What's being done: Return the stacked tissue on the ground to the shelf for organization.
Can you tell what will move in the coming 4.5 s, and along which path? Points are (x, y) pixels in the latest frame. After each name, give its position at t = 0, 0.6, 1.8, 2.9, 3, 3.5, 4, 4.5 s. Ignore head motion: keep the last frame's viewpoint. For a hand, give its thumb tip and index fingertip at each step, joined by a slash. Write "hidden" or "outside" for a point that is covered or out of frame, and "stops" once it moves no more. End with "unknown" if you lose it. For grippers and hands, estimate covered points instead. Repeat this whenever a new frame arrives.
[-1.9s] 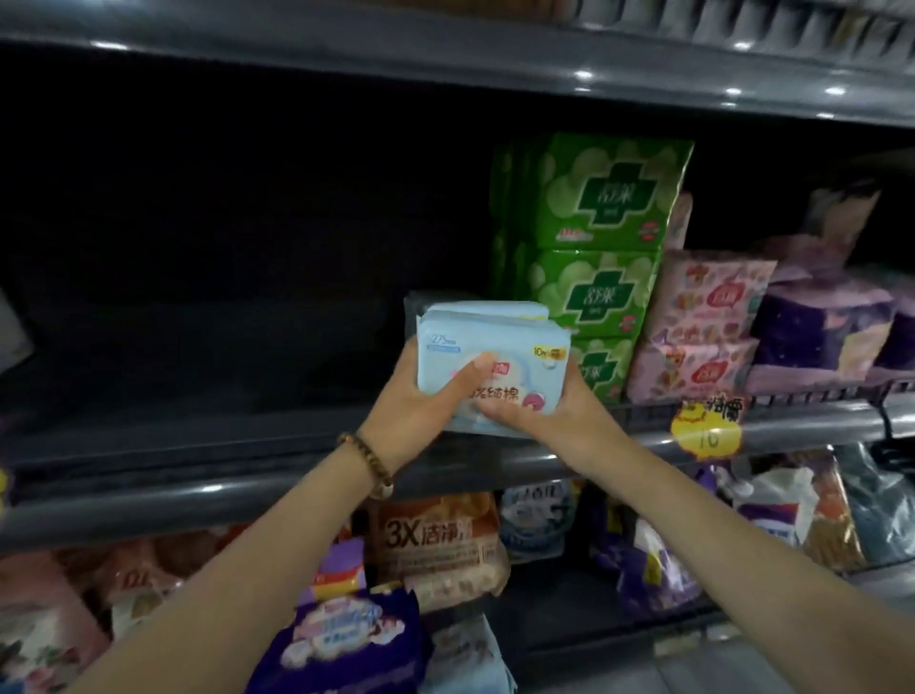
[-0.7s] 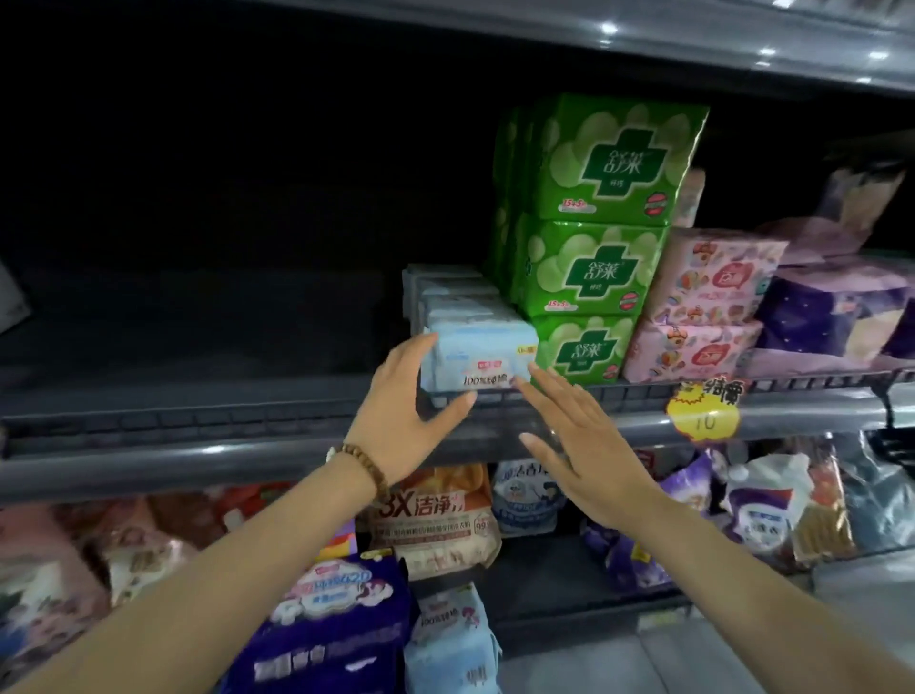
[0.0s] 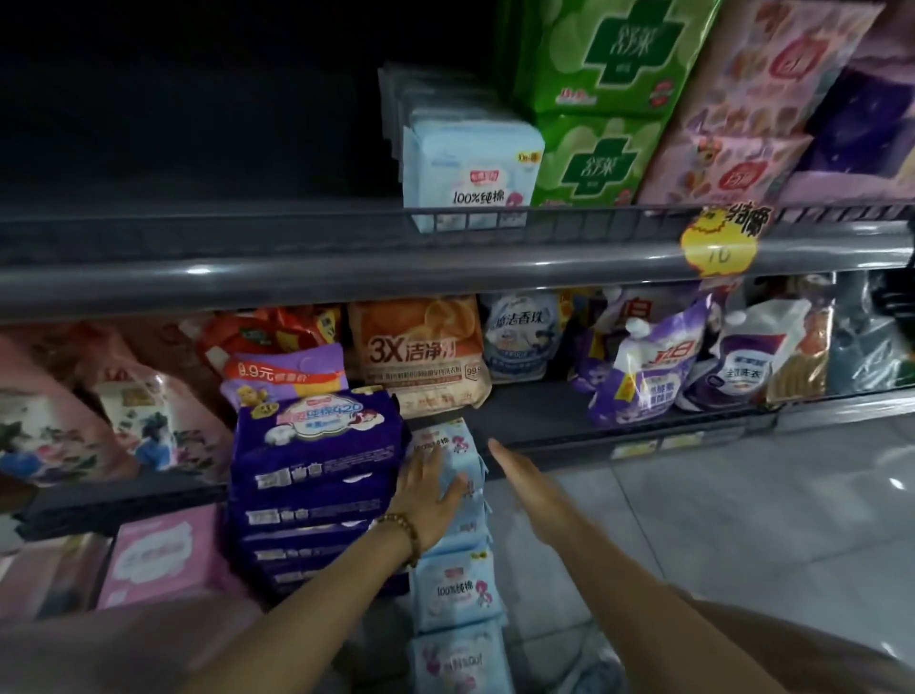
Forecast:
light blue tissue packs: (448, 458) (463, 474) (487, 498) outside outside (439, 40) stops
left hand: (462, 472)/(437, 441) (463, 481)/(432, 449) (493, 491)/(479, 481) (463, 56)/outside (445, 40)/outside (437, 58)/outside (420, 61)/outside (455, 415)/(458, 376)
right hand: (490, 442)/(486, 453) (449, 463)/(469, 457) (492, 483)/(481, 490) (481, 8)/outside outside (454, 94)/(429, 40) (464, 112)/(443, 92) (516, 409)/(514, 359)

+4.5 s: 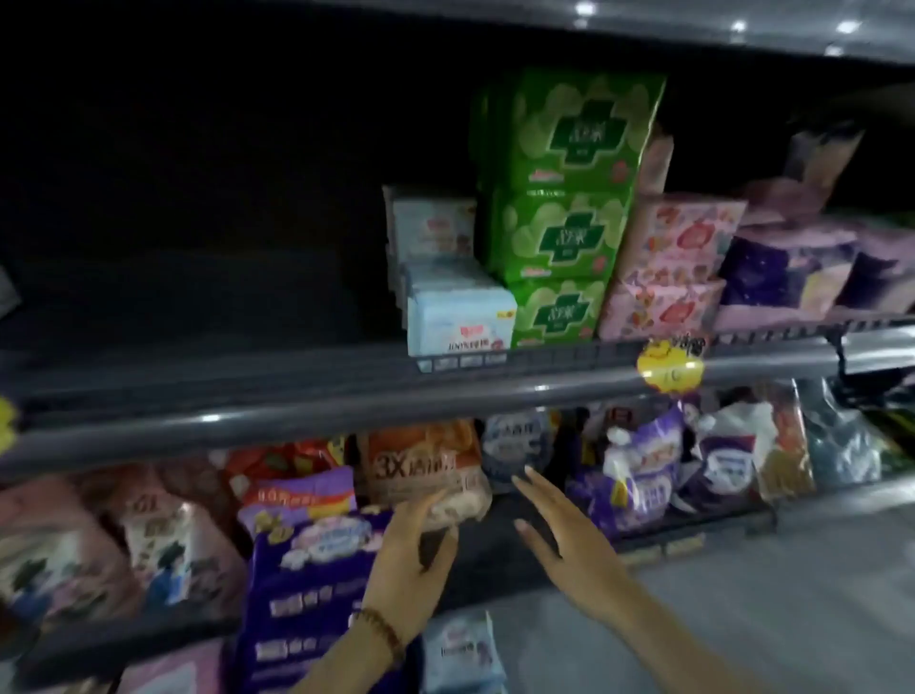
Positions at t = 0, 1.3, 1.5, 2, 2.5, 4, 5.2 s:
light blue tissue packs: (460, 651) (487, 671) (475, 628) (464, 634) (515, 621) (448, 248) (462, 266)
left hand: (456, 529)/(457, 493) (470, 669)/(458, 664) (456, 618)/(441, 623) (454, 602)/(460, 628) (507, 586)/(508, 619) (459, 266)/(439, 225) (509, 623)/(481, 601)
right hand: (510, 521)/(506, 473) (501, 662)/(506, 675) (484, 611)/(483, 622) (470, 609)/(469, 620) (521, 614)/(521, 606) (477, 272)/(467, 216) (544, 611)/(553, 565)

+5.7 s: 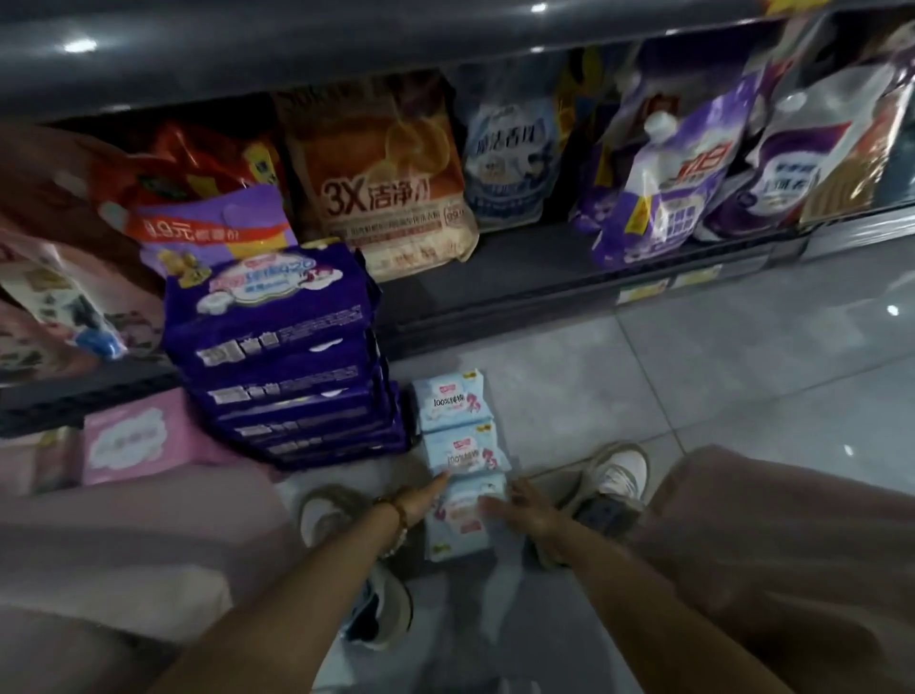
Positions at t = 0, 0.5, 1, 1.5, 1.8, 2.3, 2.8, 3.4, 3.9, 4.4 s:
light blue tissue pack: (463, 517) (474, 478) (478, 479) (472, 512) (481, 514) (529, 446) outside hidden hidden hidden
left hand: (459, 463)/(451, 489) (462, 455)/(467, 465) (453, 481)/(456, 488) (476, 488)/(456, 504) (483, 490)/(467, 505) (523, 428)/(510, 424) outside unknown
right hand: (467, 502)/(483, 501) (495, 429)/(496, 422) (485, 477)/(486, 466) (480, 504)/(484, 497) (483, 504)/(478, 513) (530, 443)/(526, 441) outside unknown

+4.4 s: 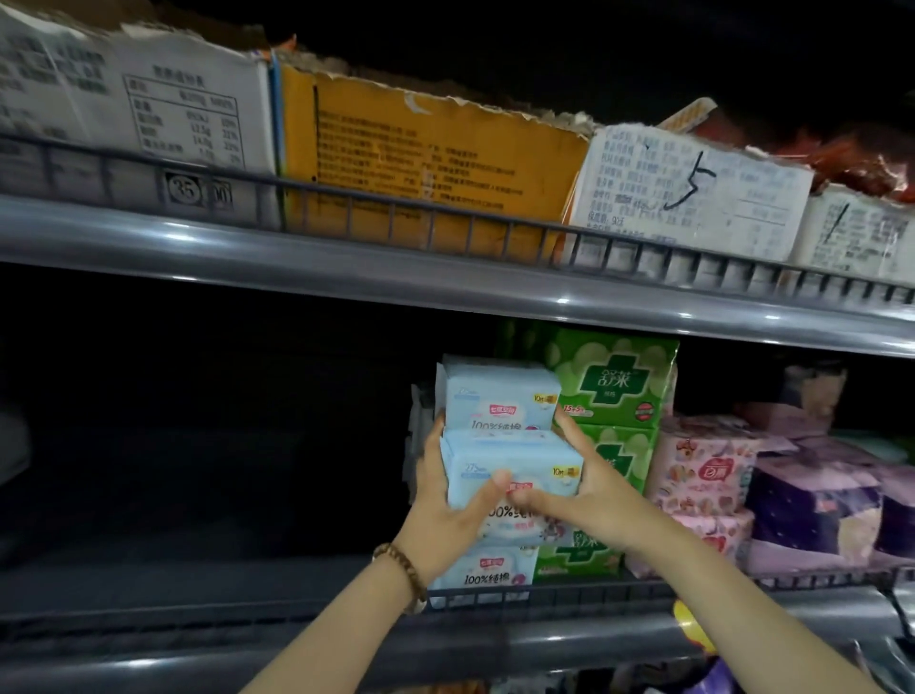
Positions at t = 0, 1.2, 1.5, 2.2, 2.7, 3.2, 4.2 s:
light blue tissue pack: (512, 489) (474, 395) (469, 396) (381, 383) (357, 394) (378, 390) (461, 382)
light blue tissue pack: (499, 401) hidden hidden (455, 383) (457, 374) (476, 393) (456, 342)
left hand: (519, 473)/(468, 408) (458, 359)/(433, 358) (433, 328)/(451, 354) (385, 375)/(361, 356) (355, 373)/(346, 366) (374, 369)/(376, 364) (464, 383)/(454, 367)
right hand: (505, 503)/(533, 395) (484, 437)/(474, 386) (482, 408)/(484, 372) (471, 356)/(474, 328) (468, 360)/(472, 357) (487, 341)/(492, 349) (463, 393)/(481, 356)

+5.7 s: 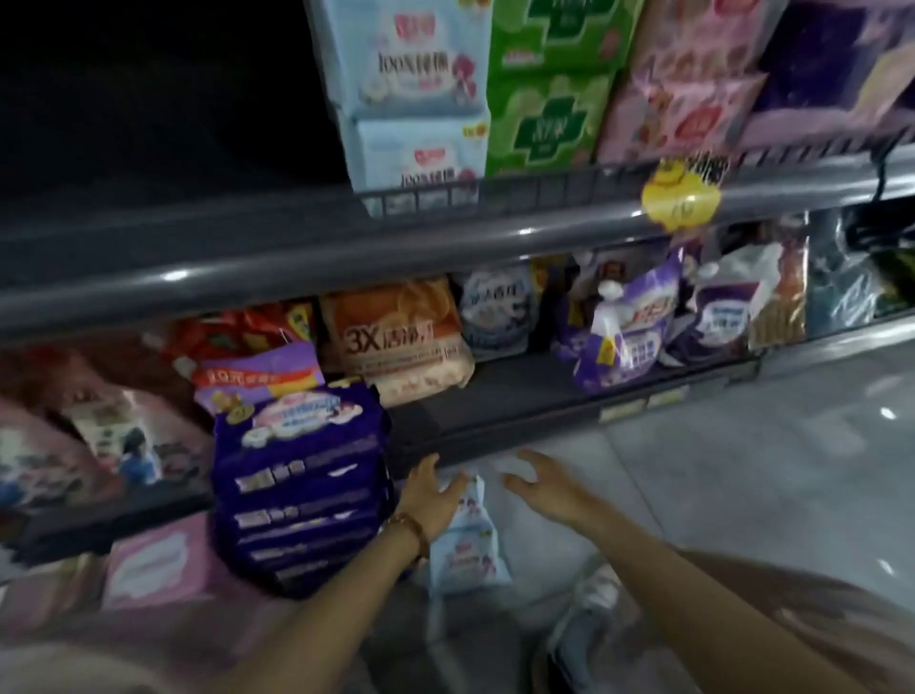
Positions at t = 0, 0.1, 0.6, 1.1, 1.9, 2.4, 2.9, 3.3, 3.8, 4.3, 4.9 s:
light blue tissue packs: (466, 558) (466, 558) (466, 552) (483, 501) (472, 508) (555, 419) outside outside outside outside outside
left hand: (470, 464)/(438, 452) (468, 483)/(438, 494) (451, 526)/(456, 540) (471, 488)/(449, 482) (460, 491)/(471, 509) (559, 410)/(555, 402) outside outside outside outside (196, 349)/(196, 316)
right hand: (500, 474)/(515, 448) (505, 496)/(524, 485) (488, 546)/(490, 563) (488, 511)/(487, 508) (478, 510)/(474, 513) (567, 418)/(572, 404) outside outside outside outside (367, 330)/(377, 274)

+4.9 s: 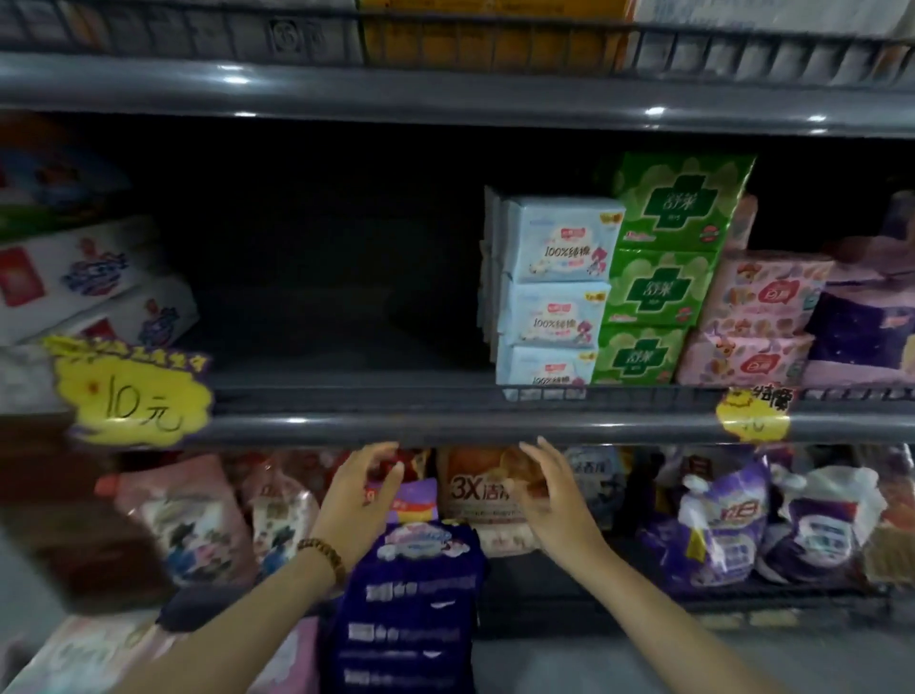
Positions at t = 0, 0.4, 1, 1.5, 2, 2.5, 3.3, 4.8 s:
dark purple tissue packs: (420, 558) (420, 558) (416, 563) (414, 575) (424, 545) (422, 369) (407, 350) (417, 311)
left hand: (399, 473)/(400, 451) (375, 519)/(362, 553) (377, 534)/(369, 568) (386, 547)/(364, 595) (380, 534)/(379, 542) (353, 371)/(334, 308) (384, 356)/(359, 301) (404, 353)/(390, 295)
right hand: (504, 481)/(513, 442) (474, 522)/(475, 538) (460, 547)/(461, 553) (435, 557)/(442, 580) (456, 541)/(465, 537) (467, 404)/(496, 333) (432, 373)/(460, 305) (406, 350)/(407, 314)

